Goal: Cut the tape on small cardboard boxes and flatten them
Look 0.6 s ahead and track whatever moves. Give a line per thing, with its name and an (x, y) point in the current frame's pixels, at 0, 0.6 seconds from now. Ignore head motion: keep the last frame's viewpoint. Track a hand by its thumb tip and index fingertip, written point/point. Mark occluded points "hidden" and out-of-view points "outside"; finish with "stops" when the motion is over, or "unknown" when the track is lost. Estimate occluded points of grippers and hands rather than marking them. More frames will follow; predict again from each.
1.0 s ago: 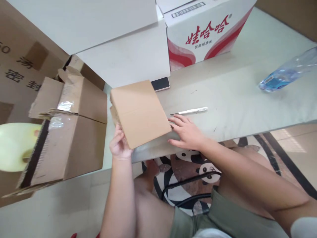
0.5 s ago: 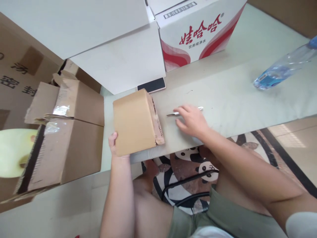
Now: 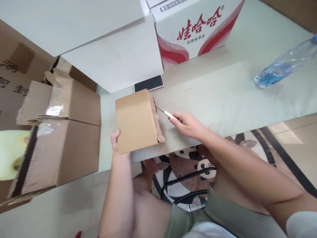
white utility knife: (171, 116) (167, 124)
right hand: (170, 119)/(171, 125) (166, 125)/(159, 122)

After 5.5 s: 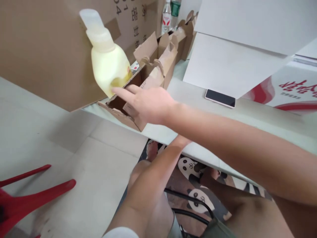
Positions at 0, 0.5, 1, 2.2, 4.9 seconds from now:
taped brown cardboard box: (131, 107) (251, 118) (280, 147) (257, 145) (202, 132)
white utility knife: hidden hidden hidden (312, 142) (253, 134)
right hand: (137, 108)/(114, 96) (312, 75)/(275, 80) outside/(316, 155) outside/(268, 144) (257, 136)/(242, 132)

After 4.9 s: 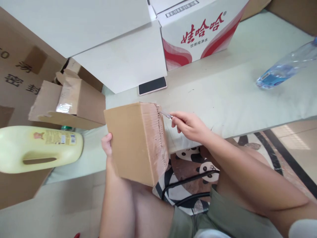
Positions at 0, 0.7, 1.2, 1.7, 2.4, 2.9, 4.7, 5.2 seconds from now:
taped brown cardboard box: (138, 142) (139, 143) (140, 144) (142, 144) (145, 144) (147, 141) (129, 115) (138, 114)
white utility knife: (170, 118) (172, 115) (171, 117) (173, 117) (172, 117) (172, 120) (189, 120) (189, 120)
right hand: (172, 119)/(164, 120) (174, 117)/(167, 118) (174, 119)/(166, 120) (175, 119)/(168, 120) (173, 119)/(168, 124) (172, 122)/(170, 127) (168, 132)/(155, 116) (165, 120)/(164, 116)

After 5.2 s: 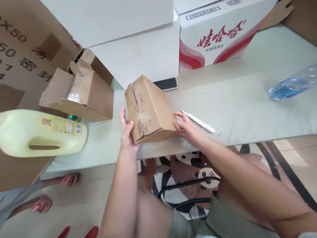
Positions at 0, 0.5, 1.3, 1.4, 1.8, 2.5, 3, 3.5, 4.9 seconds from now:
taped brown cardboard box: (150, 111) (162, 107) (171, 106) (170, 106) (162, 106) (146, 88) (163, 90) (165, 90) (146, 90)
white utility knife: (199, 122) (199, 122) (199, 122) (199, 122) (199, 122) (182, 123) (182, 122) (186, 122) (193, 108)
left hand: (131, 119)/(125, 107) (143, 136)/(133, 107) (144, 122)/(139, 112) (140, 120)/(137, 112) (137, 119)/(136, 115) (136, 123)/(127, 114) (149, 123)/(151, 111) (152, 121)/(154, 109) (129, 118)/(131, 115)
right hand: (176, 120)/(174, 115) (197, 108)/(184, 106) (180, 123)/(179, 116) (182, 120)/(182, 115) (179, 123)/(179, 116) (185, 124)/(179, 123) (186, 125)/(178, 115) (188, 124)/(180, 115) (184, 128)/(180, 117)

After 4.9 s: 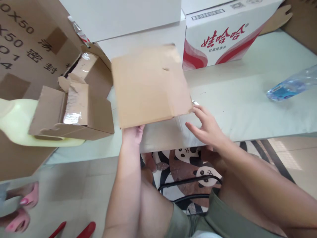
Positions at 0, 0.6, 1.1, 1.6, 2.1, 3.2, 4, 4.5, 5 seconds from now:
taped brown cardboard box: (150, 86) (166, 104) (174, 106) (181, 113) (158, 104) outside hidden hidden hidden
taped brown cardboard box: (75, 112) (75, 112) (75, 112) (75, 112) (75, 112) (75, 112) (68, 122) (124, 138) (147, 153)
right hand: (186, 122)/(183, 112) (183, 125)/(191, 124) (201, 106)/(197, 113) (213, 108)/(200, 109) (201, 105)/(202, 98) outside (70, 142)/(56, 131) (132, 155)/(129, 157) (173, 171)/(159, 172)

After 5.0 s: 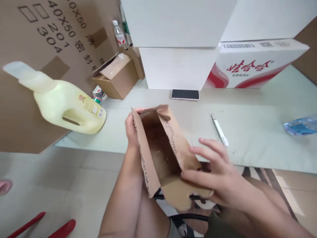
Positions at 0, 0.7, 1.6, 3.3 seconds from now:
taped brown cardboard box: (166, 155) (207, 134) (200, 131) (264, 152)
white utility knife: (220, 131) (220, 131) (220, 131) outside
left hand: (133, 108)/(143, 112) (173, 120)/(173, 122) (170, 133)/(170, 128) (256, 147)/(250, 135)
right hand: (196, 180)/(184, 177) (232, 141)/(245, 118) (267, 151)/(229, 138) outside

